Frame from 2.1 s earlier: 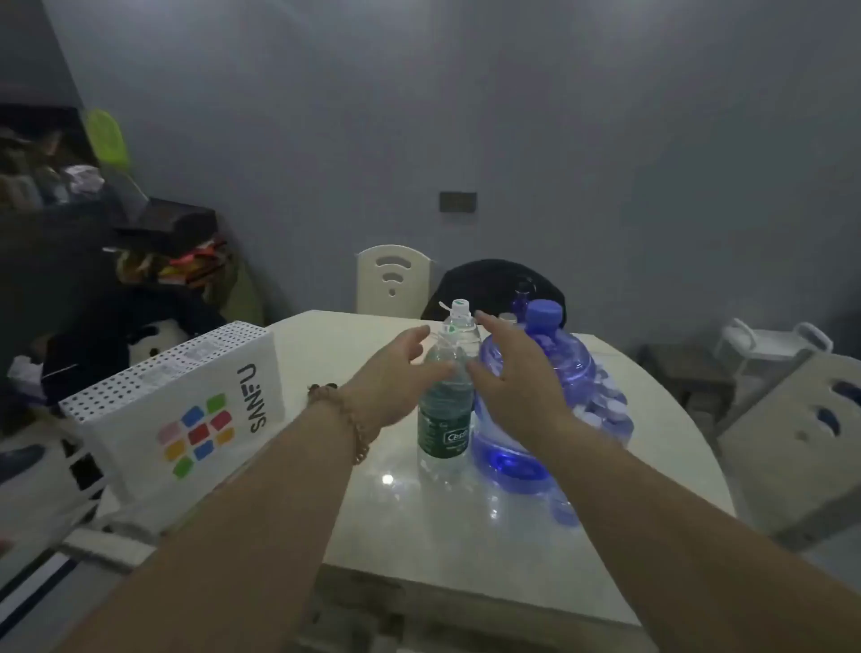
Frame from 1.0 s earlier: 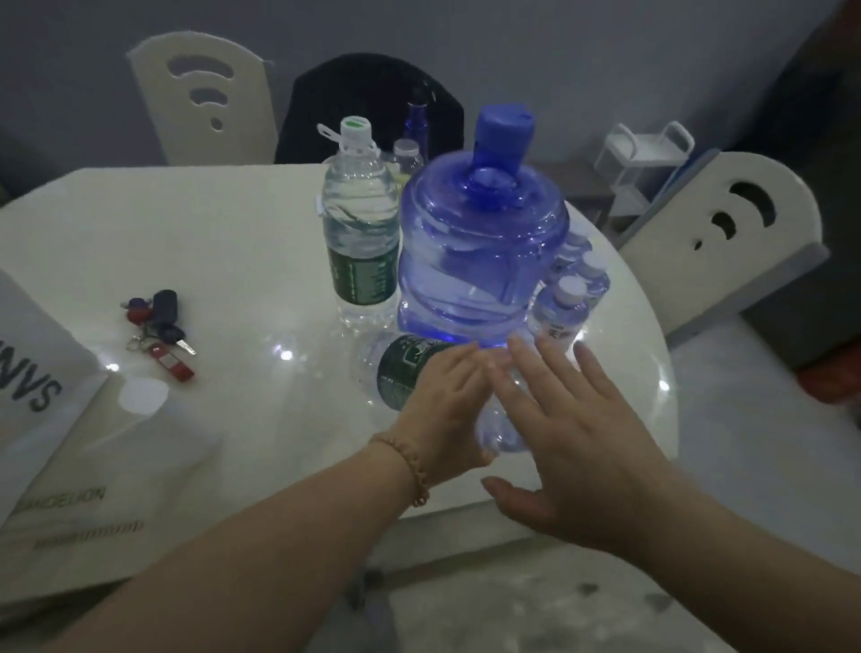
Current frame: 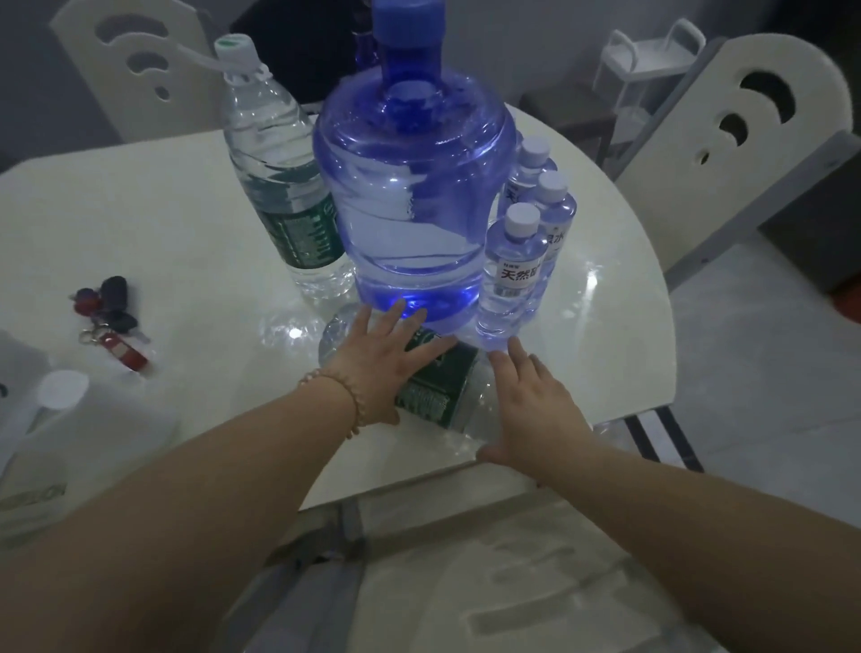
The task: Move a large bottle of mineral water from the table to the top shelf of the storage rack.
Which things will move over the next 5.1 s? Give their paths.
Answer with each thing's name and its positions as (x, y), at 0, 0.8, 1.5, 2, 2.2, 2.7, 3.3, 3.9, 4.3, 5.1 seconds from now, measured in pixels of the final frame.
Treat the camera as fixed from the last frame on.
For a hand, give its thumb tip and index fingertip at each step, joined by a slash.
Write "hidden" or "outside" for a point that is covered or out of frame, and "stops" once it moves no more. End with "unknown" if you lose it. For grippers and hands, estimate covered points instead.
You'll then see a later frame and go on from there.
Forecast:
large water bottle with green label: (433, 382) (634, 397) outside outside outside outside outside (728, 12) (690, 31) (672, 53)
left hand: (404, 415)/(451, 327) (619, 433)/(631, 335) outside outside outside outside (781, 15)/outside (715, 17)/outside (675, 27)/(705, 13) (652, 48)/(687, 34)
right hand: (474, 456)/(487, 351) (718, 468)/(695, 342) outside outside outside outside (831, 11)/outside (757, 15)/outside (701, 32)/(717, 8) (675, 53)/(695, 35)

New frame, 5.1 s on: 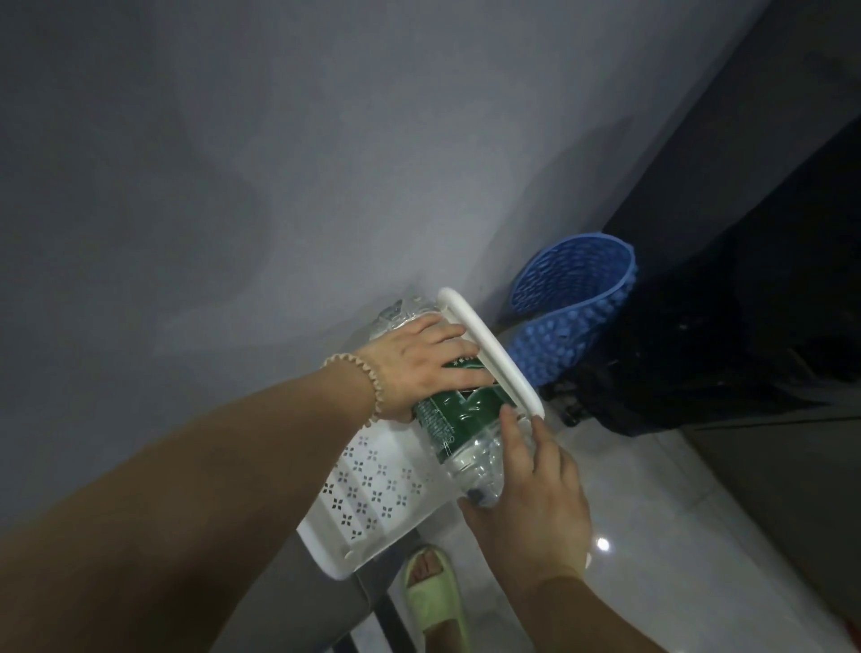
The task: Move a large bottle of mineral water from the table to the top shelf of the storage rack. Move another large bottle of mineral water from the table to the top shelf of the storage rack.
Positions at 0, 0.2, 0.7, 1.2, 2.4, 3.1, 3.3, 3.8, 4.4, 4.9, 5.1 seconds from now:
large water bottle with green label: (461, 417) (462, 421) (475, 423) (455, 448) stops
left hand: (401, 413)/(488, 369) (410, 406)/(490, 370) (458, 438)/(472, 326) unknown
right hand: (459, 507)/(509, 410) (457, 505)/(508, 412) (496, 477)/(538, 371) unknown

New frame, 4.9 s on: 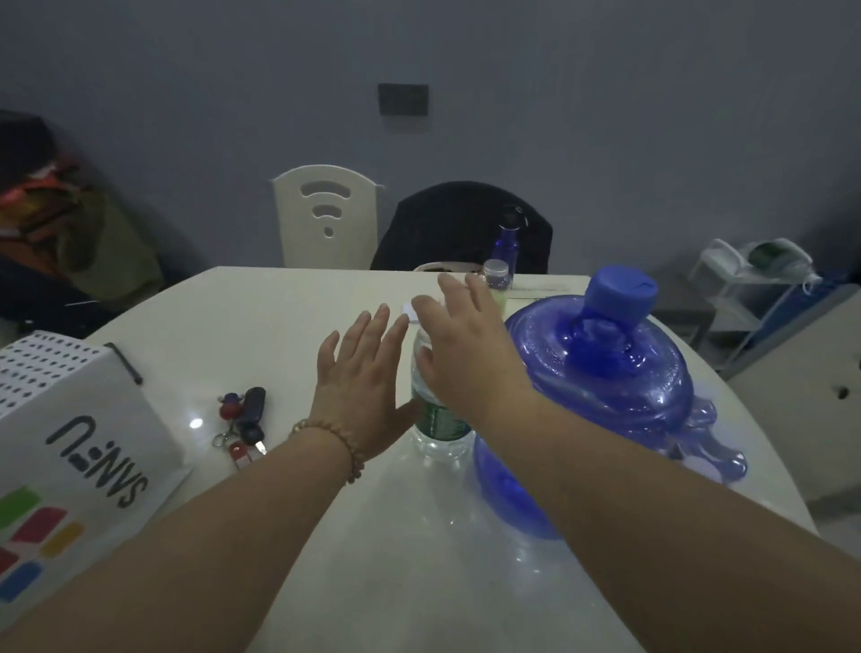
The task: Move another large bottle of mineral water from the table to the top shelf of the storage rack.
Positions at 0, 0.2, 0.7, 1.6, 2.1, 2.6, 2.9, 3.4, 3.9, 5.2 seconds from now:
large water bottle with green label: (439, 390) (434, 388) (472, 501) (501, 560) (505, 577) (511, 577) (557, 645) outside outside outside
left hand: (423, 390)/(401, 314) (452, 409)/(423, 326) (529, 543)/(507, 476) outside/(624, 580) (479, 615)/(524, 524) (477, 615)/(514, 528) outside/(549, 584) outside outside outside
right hand: (414, 342)/(409, 298) (420, 428)/(401, 361) (507, 633)/(492, 540) outside/(620, 601) outside/(548, 544) outside/(537, 540) outside/(589, 600) outside outside outside

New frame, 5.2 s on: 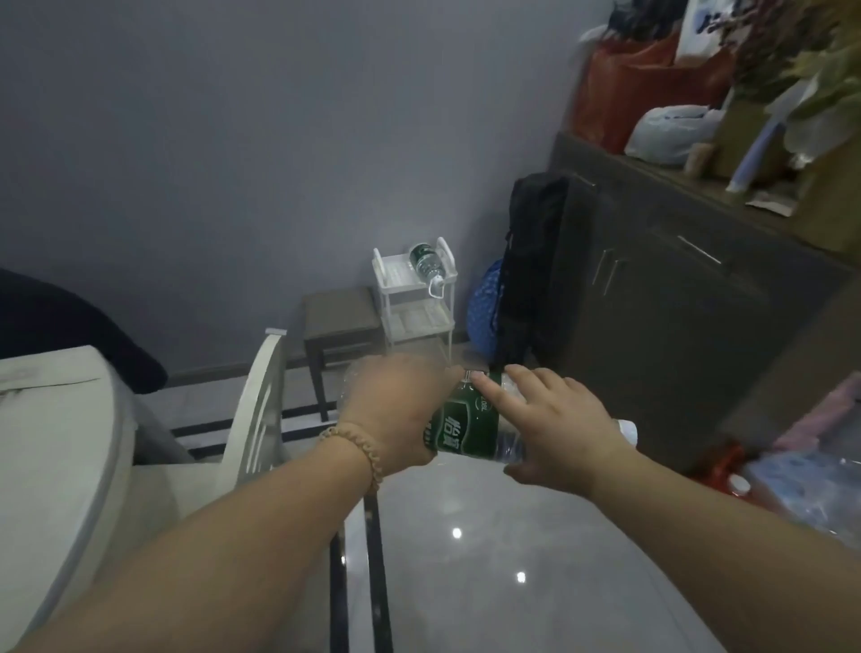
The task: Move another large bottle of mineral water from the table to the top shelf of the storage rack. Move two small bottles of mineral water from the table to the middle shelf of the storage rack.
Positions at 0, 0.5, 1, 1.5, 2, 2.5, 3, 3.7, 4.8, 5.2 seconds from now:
large water bottle with green label: (474, 416) (430, 301) (422, 259) (409, 241) (396, 256) (401, 267) (400, 268) (401, 258) (399, 270) (399, 270)
left hand: (443, 446)/(457, 366) (407, 315)/(422, 269) (410, 270)/(416, 234) (395, 242)/(414, 220) (382, 248)/(409, 238) (390, 258)/(413, 250) (388, 263)/(414, 251) (401, 263)/(413, 242) (408, 209)/(394, 168) (351, 312)/(323, 249)
right hand: (508, 473)/(476, 371) (443, 324)/(432, 262) (435, 271)/(423, 231) (407, 243)/(418, 220) (385, 253)/(411, 233) (390, 264)/(413, 246) (389, 264)/(411, 244) (404, 255)/(418, 243) (420, 211)/(408, 174) (356, 321)/(335, 254)

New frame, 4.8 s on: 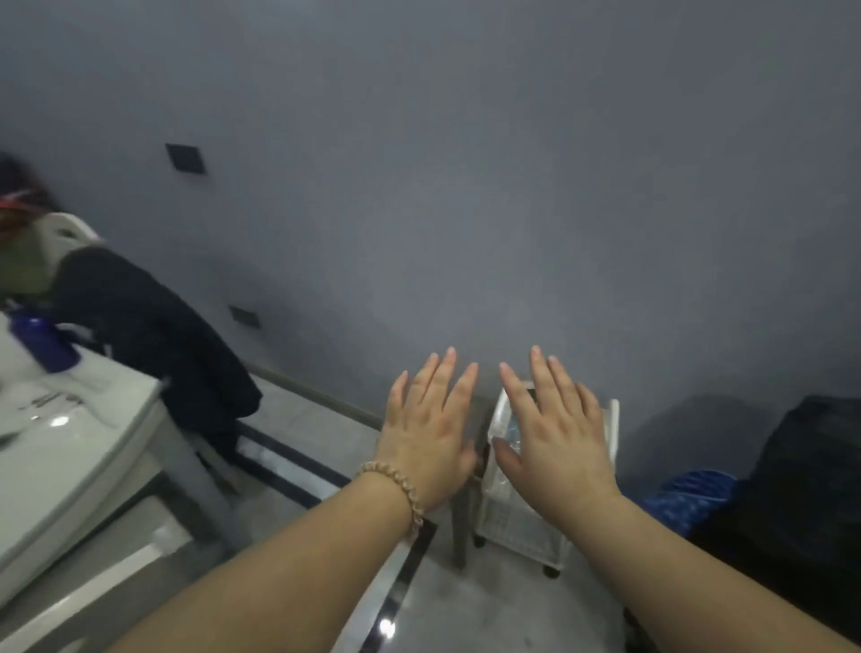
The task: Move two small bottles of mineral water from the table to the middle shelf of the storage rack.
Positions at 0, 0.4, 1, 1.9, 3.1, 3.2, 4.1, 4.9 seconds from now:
left hand: (474, 435)/(473, 357) outside unknown
right hand: (498, 445)/(507, 368) outside outside unknown

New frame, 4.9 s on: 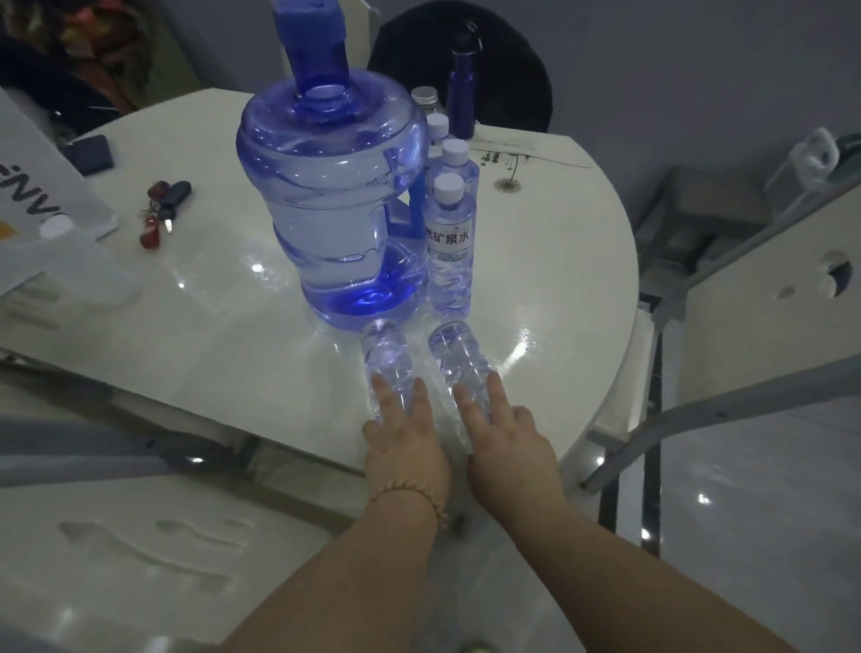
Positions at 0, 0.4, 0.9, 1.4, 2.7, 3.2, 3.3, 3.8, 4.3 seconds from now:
small clear bluish water bottle: (393, 377) (435, 365) (733, 283) outside outside outside outside (817, 267) (809, 235)
small clear bluish water bottle: (465, 376) (496, 377) (844, 346) outside outside outside outside (853, 281) (840, 242)
left hand: (420, 438)/(416, 373) (469, 441)/(454, 362) (784, 442)/(839, 311) outside outside outside outside (855, 278)/(855, 251) (827, 255)/(831, 234)
right hand: (479, 451)/(461, 383) (499, 464)/(496, 387) (850, 486)/outside outside outside outside outside outside (845, 264)/(852, 241)

